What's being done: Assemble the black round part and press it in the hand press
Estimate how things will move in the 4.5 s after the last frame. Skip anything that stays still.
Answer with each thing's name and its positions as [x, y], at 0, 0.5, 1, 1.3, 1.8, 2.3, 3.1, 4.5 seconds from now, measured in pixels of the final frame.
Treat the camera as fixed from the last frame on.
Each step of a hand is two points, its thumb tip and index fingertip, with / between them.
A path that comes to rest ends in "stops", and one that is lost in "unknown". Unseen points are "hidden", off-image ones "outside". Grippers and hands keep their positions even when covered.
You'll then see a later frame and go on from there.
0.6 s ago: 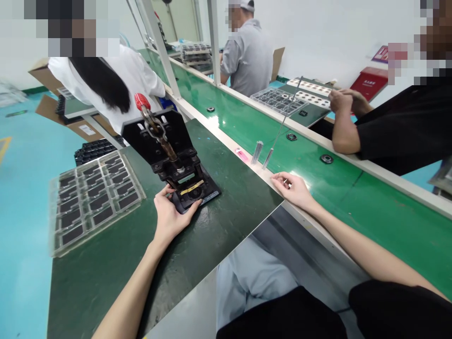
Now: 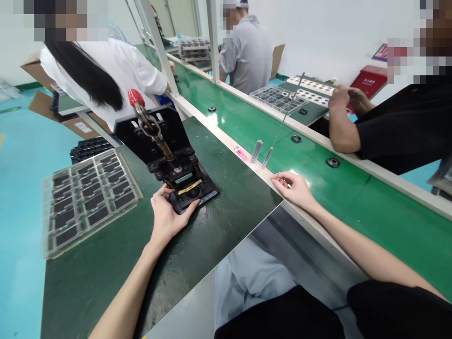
small thin silver strip: hidden [284, 179] [283, 169] [291, 175] hidden hidden hidden hidden
right hand: [272, 180]/[271, 182] [272, 177]/[275, 183] [274, 174]/[278, 180] [281, 181]/[284, 185] [282, 182]/[284, 187] [282, 179]/[283, 185] [277, 183]/[280, 190] [281, 181]/[283, 188]

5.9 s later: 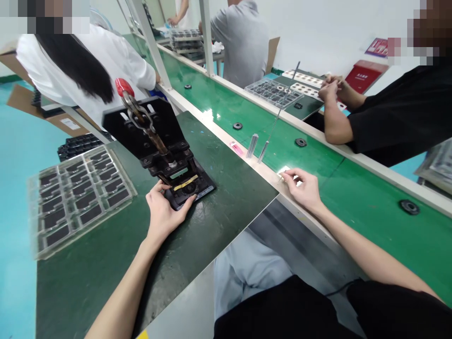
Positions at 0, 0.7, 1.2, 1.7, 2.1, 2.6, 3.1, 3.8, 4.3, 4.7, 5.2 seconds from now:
black round part: [237, 125] [237, 125] [245, 132] [288, 188] [210, 227] [209, 221] [207, 224] [205, 230] [200, 231] [199, 229] [200, 227]
left hand: [193, 198]/[169, 189] [193, 198]/[169, 189] [193, 197]/[167, 190] [224, 219]/[228, 213] [228, 225]/[222, 201] [225, 222]/[221, 202] [230, 222]/[218, 201] stops
right hand: [281, 174]/[281, 179] [286, 169]/[283, 169] [241, 134]/[238, 132] [300, 177]/[304, 172] [222, 212]/[222, 205] [286, 189]/[289, 179] [277, 186]/[287, 179] [230, 182]/[237, 185] [190, 179]/[198, 182] [188, 181]/[194, 184] [213, 187]/[222, 190]

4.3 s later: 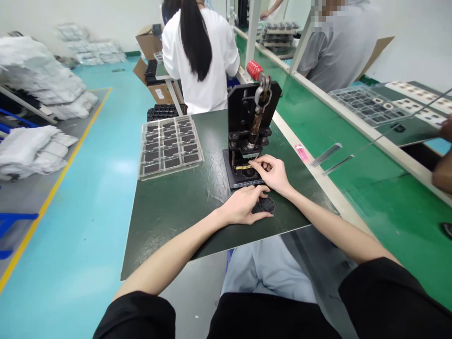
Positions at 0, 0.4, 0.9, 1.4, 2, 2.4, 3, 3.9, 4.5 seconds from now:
small thin silver strip: hidden hidden hidden hidden hidden hidden [281, 183] [271, 193] hidden
right hand: [250, 161]/[252, 167] [246, 163]/[248, 168] [272, 176]/[274, 183] [270, 192]/[274, 200] [271, 195]/[275, 204] [270, 195]/[276, 205] [279, 190]/[277, 175] [274, 191]/[271, 197] [274, 192]/[273, 199]

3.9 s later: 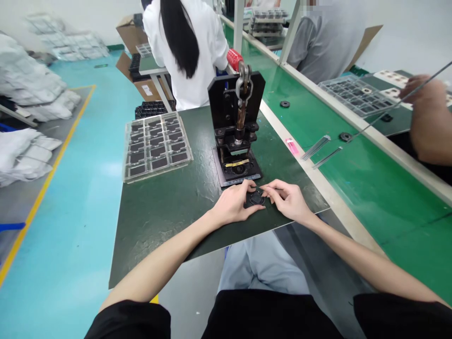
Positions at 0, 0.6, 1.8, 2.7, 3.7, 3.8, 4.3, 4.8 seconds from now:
black round part: [256, 197] [255, 197] [239, 168] [239, 168] [239, 168] [239, 168] [234, 167] hidden
press lever with red handle: [235, 59] [235, 59] [235, 59] [256, 13] [238, 62] [234, 59] stops
small thin silver strip: [262, 190] hidden [279, 179] hidden hidden hidden hidden hidden
left hand: [265, 210]/[255, 189] [265, 210]/[255, 189] [246, 179]/[230, 169] [242, 180]/[221, 163] [242, 179]/[219, 165] [242, 179]/[219, 165] [232, 178]/[217, 164] [231, 175]/[215, 162]
right hand: [264, 188]/[262, 193] [264, 189]/[265, 196] [282, 172]/[278, 179] [240, 23]/[244, 46] [245, 28]/[252, 68] [264, 54]/[262, 86] [224, 165]/[240, 163] [231, 162]/[234, 163]

